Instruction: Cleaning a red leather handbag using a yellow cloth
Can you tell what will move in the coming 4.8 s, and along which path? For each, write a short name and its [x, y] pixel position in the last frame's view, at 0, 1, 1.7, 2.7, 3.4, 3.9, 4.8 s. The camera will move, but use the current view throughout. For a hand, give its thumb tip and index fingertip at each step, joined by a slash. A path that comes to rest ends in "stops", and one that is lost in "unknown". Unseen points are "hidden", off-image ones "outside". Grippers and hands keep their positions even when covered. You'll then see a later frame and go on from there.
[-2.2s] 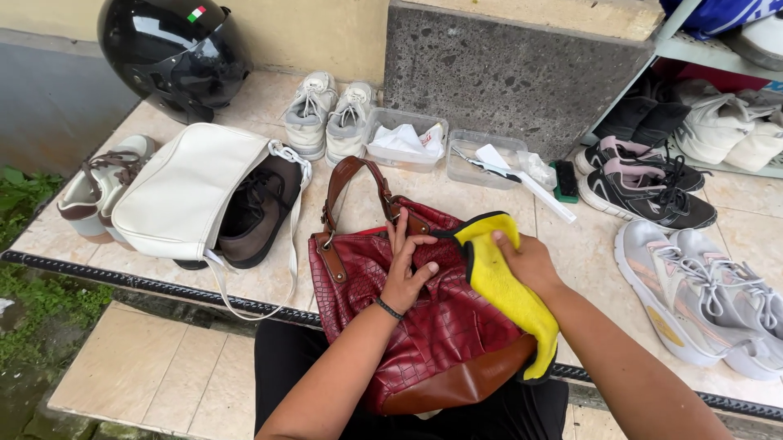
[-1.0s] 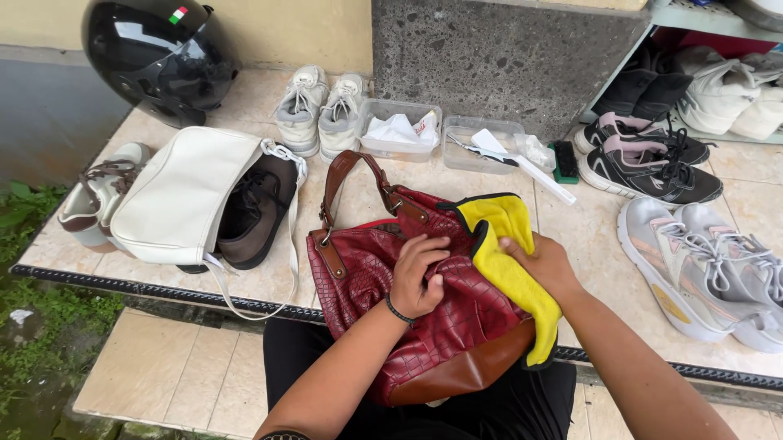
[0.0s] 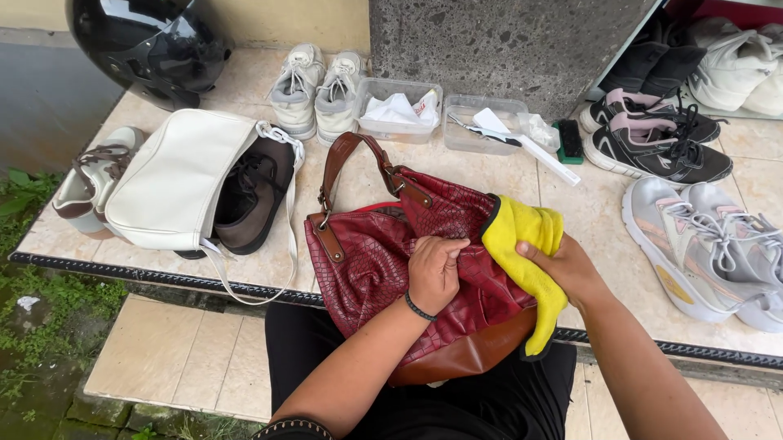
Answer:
red leather handbag: [420, 279] [429, 273] [424, 273] [428, 275] stops
yellow cloth: [526, 257] [599, 246] [511, 249] [493, 267] [495, 268] [497, 268] [505, 276]
left hand: [451, 250]/[468, 244] [451, 249]/[463, 244] [447, 247]/[462, 241] [434, 258]/[465, 234] [514, 344]/[516, 276] [543, 331]/[518, 283] [540, 315]/[536, 289]
right hand: [505, 244]/[519, 243] [647, 223]/[631, 214] [495, 306]/[510, 244] [511, 315]/[512, 286] [549, 288]/[534, 273] [573, 295]/[561, 280] [582, 298]/[560, 286]

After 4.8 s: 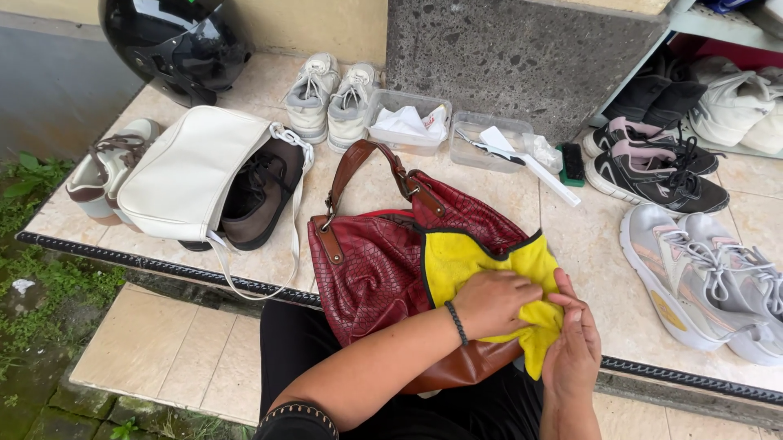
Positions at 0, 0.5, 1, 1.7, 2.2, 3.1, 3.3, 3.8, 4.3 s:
yellow cloth: [502, 287] [504, 290] [499, 291] [498, 291] [507, 291] [509, 294] [506, 295] [513, 297] [520, 303]
left hand: [534, 327]/[532, 302] [509, 324]/[506, 303] [484, 300]/[514, 291] [471, 290]/[497, 280] [466, 279]/[477, 256] [476, 289]/[498, 274] [503, 299]/[517, 293] [523, 332]/[553, 309] [530, 351]/[545, 303]
right hand: [576, 313]/[555, 299] [567, 309]/[547, 302] [548, 314]/[538, 301] [543, 317]/[544, 301] [547, 315]/[548, 302] [550, 318]/[549, 306] [546, 318]/[545, 309] [571, 320]/[555, 298] [570, 278]/[565, 271]

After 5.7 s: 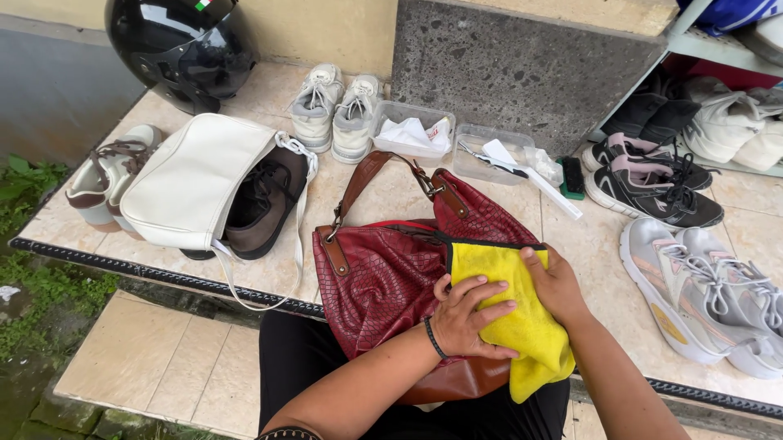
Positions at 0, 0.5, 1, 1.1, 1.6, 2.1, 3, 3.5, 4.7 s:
left hand: [518, 362]/[515, 305] [515, 362]/[508, 302] [516, 357]/[507, 300] [516, 358]/[508, 301] [517, 358]/[508, 303] [514, 358]/[512, 302] [516, 353]/[514, 299] [515, 352]/[504, 299] [515, 349]/[502, 296]
right hand: [523, 247]/[529, 268] [564, 220]/[564, 208] [518, 250]/[522, 265] [527, 248]/[531, 267] [504, 243]/[520, 258] [529, 259]/[534, 254] [557, 265]/[539, 285] [546, 292]/[538, 289] [581, 302]/[568, 296]

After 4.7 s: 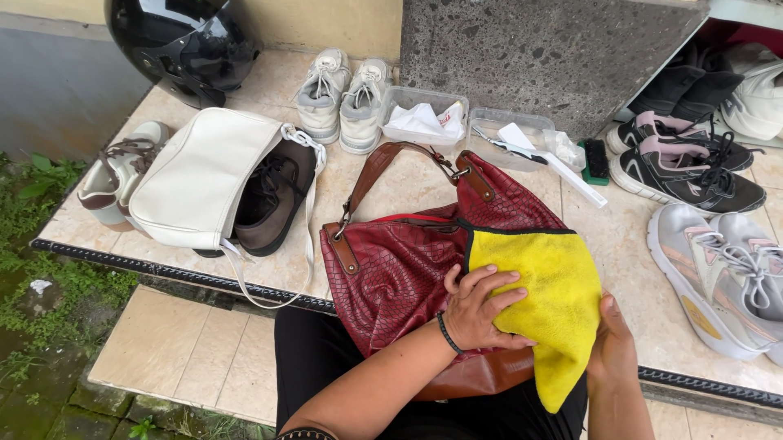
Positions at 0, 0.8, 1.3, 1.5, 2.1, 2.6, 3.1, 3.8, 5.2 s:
left hand: [535, 346]/[521, 291] [537, 346]/[524, 291] [534, 345]/[519, 291] [535, 344]/[520, 290] [535, 343]/[527, 290] [535, 346]/[523, 290] [537, 347]/[517, 287] [529, 347]/[515, 286] [525, 328]/[519, 282]
right hand: [606, 295]/[591, 288] [581, 298]/[576, 298] [576, 284]/[568, 285] [575, 283]/[579, 284] [608, 264]/[597, 249] [560, 320]/[550, 289] [546, 305]/[538, 292] [512, 320]/[504, 296] [557, 319]/[554, 315]

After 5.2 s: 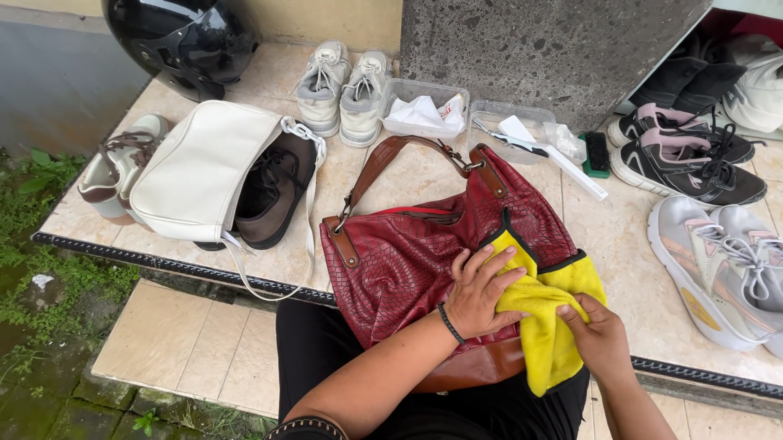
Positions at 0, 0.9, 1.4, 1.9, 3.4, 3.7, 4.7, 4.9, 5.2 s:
red leather handbag: [447, 271] [450, 274] [449, 271] [450, 271] [460, 289] [465, 288] [458, 289] stops
yellow cloth: [542, 299] [548, 300] [556, 299] [551, 310] [483, 227] [460, 238] [411, 228] [407, 254] [432, 269]
left hand: [527, 316]/[521, 270] [518, 319]/[501, 255] [511, 282]/[500, 251] [512, 268]/[490, 240] [440, 213]/[451, 205] [452, 242]/[421, 198] [418, 259]/[417, 234] [420, 264]/[414, 259] [460, 216]/[451, 211]
right hand: [559, 308]/[555, 304] [578, 309]/[581, 293] [559, 318]/[558, 294] [551, 328]/[559, 298] [544, 227]/[526, 214] [511, 205]/[509, 182] [511, 226]/[511, 198] stops

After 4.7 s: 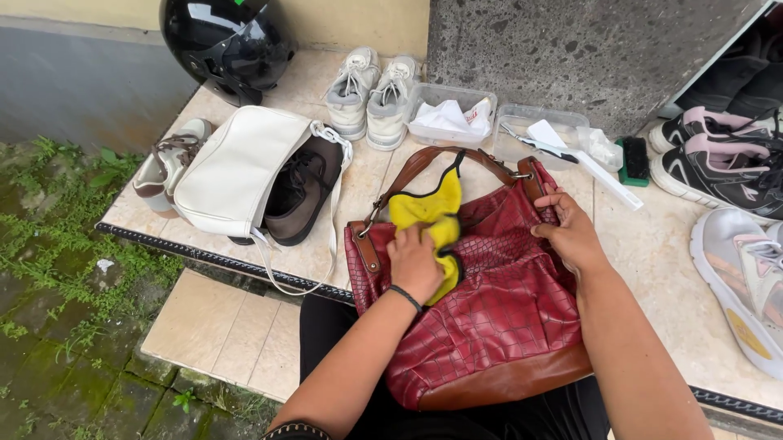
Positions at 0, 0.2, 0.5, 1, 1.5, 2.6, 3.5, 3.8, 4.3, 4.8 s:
red leather handbag: [477, 293] [475, 295] [472, 293] [469, 292] [470, 291] [471, 291] [487, 311] [511, 308] [522, 309] [516, 335]
yellow cloth: [431, 230] [425, 256] [451, 272] [449, 271] [448, 272] [390, 279] [369, 297] [392, 294] [404, 310] [484, 331]
left hand: [437, 261]/[437, 236] [438, 266]/[432, 261] [480, 220]/[472, 215] [482, 233]/[467, 217] [481, 233]/[456, 220] [405, 289]/[388, 255] [374, 285]/[356, 252] [399, 282]/[381, 260] [395, 282]/[393, 238] [414, 280]/[427, 207]
right hand: [534, 232]/[535, 204] [532, 231]/[533, 206] [534, 231]/[534, 207] [533, 230]/[538, 207] [535, 230]/[541, 209] [533, 223]/[540, 214] [533, 228]/[533, 210] [439, 288]/[436, 242] [426, 306]/[432, 284] [498, 308]/[509, 246]

